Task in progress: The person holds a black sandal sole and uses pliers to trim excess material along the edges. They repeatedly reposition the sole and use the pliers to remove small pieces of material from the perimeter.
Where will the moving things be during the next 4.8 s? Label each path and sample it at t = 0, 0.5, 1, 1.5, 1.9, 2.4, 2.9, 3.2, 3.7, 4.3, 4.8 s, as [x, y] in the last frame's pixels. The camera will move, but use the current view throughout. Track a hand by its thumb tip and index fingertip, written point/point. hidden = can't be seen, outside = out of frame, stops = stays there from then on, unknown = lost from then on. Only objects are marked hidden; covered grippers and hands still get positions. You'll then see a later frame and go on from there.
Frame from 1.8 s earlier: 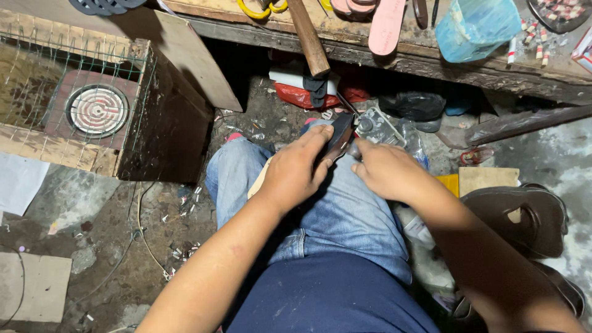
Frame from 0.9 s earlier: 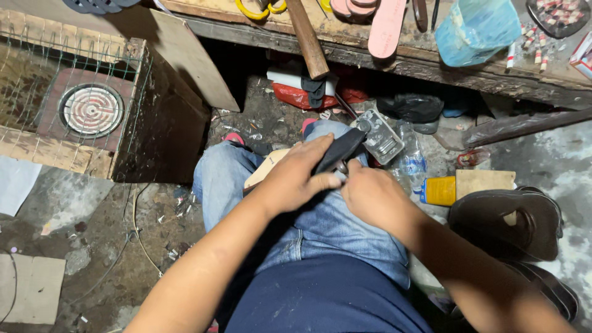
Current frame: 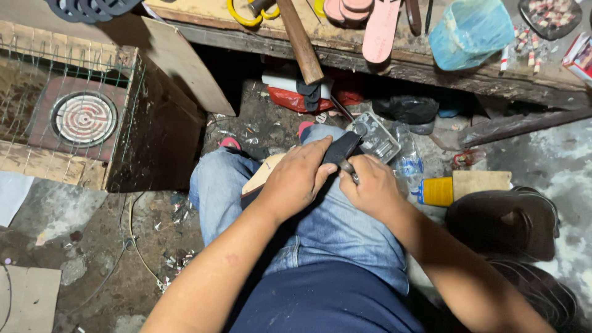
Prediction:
black shoe on a wooden last: [303, 172] [304, 174] [303, 175] [302, 174] [302, 178] [302, 173] [301, 180] [303, 180] [302, 183] stops
metal pincer pliers with grey handles: [357, 178] [359, 179] [366, 176] [357, 182] [370, 180] [362, 180] [371, 176] [373, 182] [373, 176] [374, 179] [375, 182]
left hand: [333, 168]/[328, 136] [338, 164]/[332, 142] [341, 169]/[334, 143] [343, 160]/[338, 143] [345, 176]/[339, 144] [341, 170]/[341, 142] [345, 169]/[336, 148] [345, 173]/[342, 149] [346, 169]/[336, 157] [350, 172]/[342, 156] [352, 174]/[342, 160]
right hand: [341, 173]/[350, 164] [354, 185]/[355, 175] [350, 174]/[360, 161] [349, 195]/[360, 176] [367, 188]/[363, 164] [355, 187]/[362, 169] [368, 183]/[365, 167] [378, 195]/[382, 184] [369, 187]/[373, 176] [371, 189]/[374, 178] [369, 193]/[375, 183]

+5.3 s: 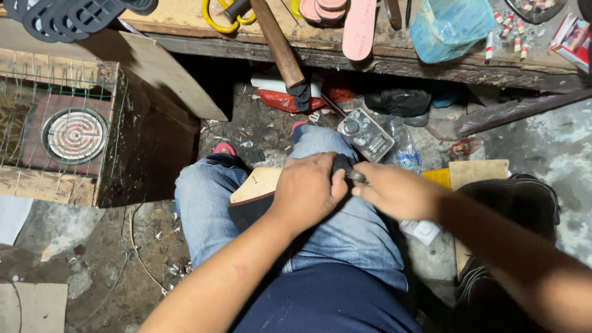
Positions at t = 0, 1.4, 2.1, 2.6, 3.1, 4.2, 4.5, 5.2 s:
metal pincer pliers with grey handles: [366, 182] [369, 197] [370, 199] [365, 197] [364, 202] [347, 191] [358, 190] [343, 214]
left hand: [341, 175]/[333, 159] [343, 190]/[341, 164] [340, 196]/[341, 169] [335, 189]/[336, 166] [336, 197]/[338, 170] [329, 176]/[329, 153] [332, 188]/[331, 158] [330, 173]/[332, 155]
right hand: [356, 192]/[358, 179] [359, 208]/[367, 196] [361, 216]/[367, 205] [353, 212]/[353, 191] [360, 219]/[370, 202] [346, 191]/[350, 187] [349, 199]/[366, 186] [312, 215]/[321, 216]

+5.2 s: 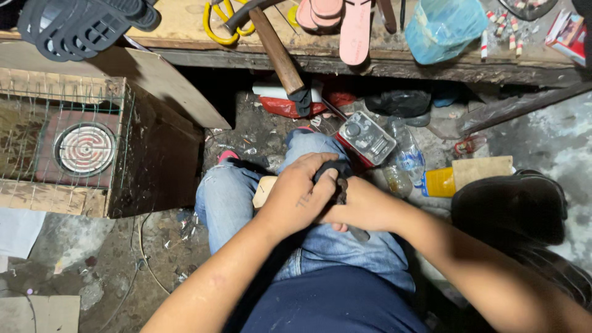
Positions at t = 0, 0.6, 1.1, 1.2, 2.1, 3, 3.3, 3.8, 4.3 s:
black shoe on a wooden last: [302, 190] [301, 185] [282, 186] [279, 191] [277, 187] [278, 189] [274, 190] [208, 170] [198, 151]
metal pincer pliers with grey handles: [348, 215] [352, 242] stops
hammer with wooden handle: [274, 48] [274, 48] [270, 36] [295, 35] [294, 150] [295, 171] [302, 160] [280, 28] [270, 29]
left hand: [333, 175]/[334, 157] [330, 188]/[333, 167] [284, 164]/[293, 154] [272, 158]/[281, 149] [237, 128]/[266, 126] [244, 125]/[270, 119] [243, 135]/[262, 127] [212, 161]/[207, 132] [187, 129]/[165, 107]
right hand: [316, 217]/[326, 218] [313, 88]/[326, 80] [285, 61]/[283, 72] [315, 98]/[304, 83] [296, 170]/[300, 156] [306, 193]/[313, 170] [307, 177]/[316, 160] [289, 57]/[293, 18] [248, 139]/[248, 112]

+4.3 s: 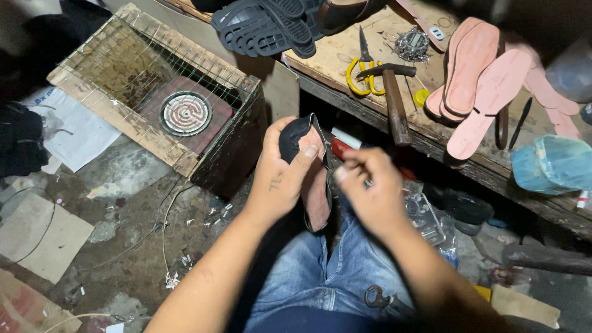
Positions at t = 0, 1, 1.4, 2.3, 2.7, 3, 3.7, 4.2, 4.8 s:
black shoe on a wooden last: [309, 168] [330, 194] [142, 182] [171, 152] [174, 146] [176, 145] [175, 144] [130, 239] [306, 198]
left hand: [314, 149]/[301, 123] [276, 237]/[284, 210] [114, 252]/[117, 227] [151, 163]/[154, 167] [152, 157]/[153, 163] [153, 156]/[156, 160] [150, 155]/[154, 158] [98, 276]/[93, 268] [236, 234]/[259, 199]
right hand: [340, 177]/[350, 155] [359, 188]/[340, 176] [381, 243]/[382, 224] [386, 262]/[391, 254] [382, 264]/[387, 255] [378, 264]/[386, 256] [377, 261]/[385, 254] [360, 261]/[367, 243] [328, 192]/[335, 164]

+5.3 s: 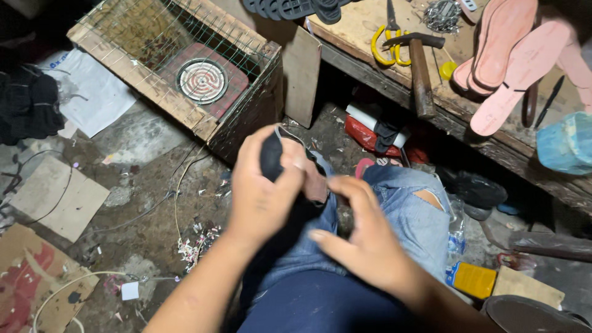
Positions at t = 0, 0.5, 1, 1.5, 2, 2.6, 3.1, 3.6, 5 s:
black shoe on a wooden last: [291, 166] [292, 169] [299, 168] [302, 176] [310, 190] [313, 195] [316, 205] [316, 174] [335, 180]
metal pincer pliers with grey handles: [412, 268] [410, 277] [403, 259] [330, 222] [347, 248] [348, 256] [356, 269] [330, 199] [349, 212]
left hand: [298, 162]/[280, 129] [285, 153]/[273, 127] [303, 161]/[295, 132] [314, 183]/[312, 151] [322, 208]/[328, 179] [324, 221]/[329, 188] [324, 240]/[335, 211] [331, 167]/[315, 138] [331, 204]/[349, 160]
right hand: [318, 238]/[337, 187] [404, 284]/[417, 260] [412, 276]/[422, 252] [339, 239]/[313, 211] [369, 243]/[327, 232] [367, 249]/[330, 244] [371, 268]/[339, 259] [320, 197]/[335, 175] [338, 212]/[351, 200]

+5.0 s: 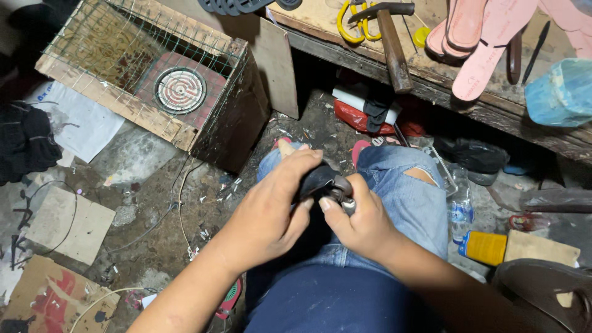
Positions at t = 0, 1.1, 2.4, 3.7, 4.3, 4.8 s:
black shoe on a wooden last: [307, 174] [321, 172] [312, 159] [301, 179] [296, 167] [290, 176]
metal pincer pliers with grey handles: [346, 198] [389, 170] [363, 151] [353, 182] [325, 188] [332, 197]
left hand: [308, 199]/[316, 152] [345, 195]/[342, 142] [326, 168]/[331, 121] [311, 185]/[307, 158] [291, 162]/[293, 133] [296, 175]/[292, 155]
right hand: [324, 203]/[337, 189] [395, 190]/[400, 175] [382, 165]/[387, 158] [365, 195]/[357, 181] [322, 214]/[325, 178] [327, 210]/[324, 191]

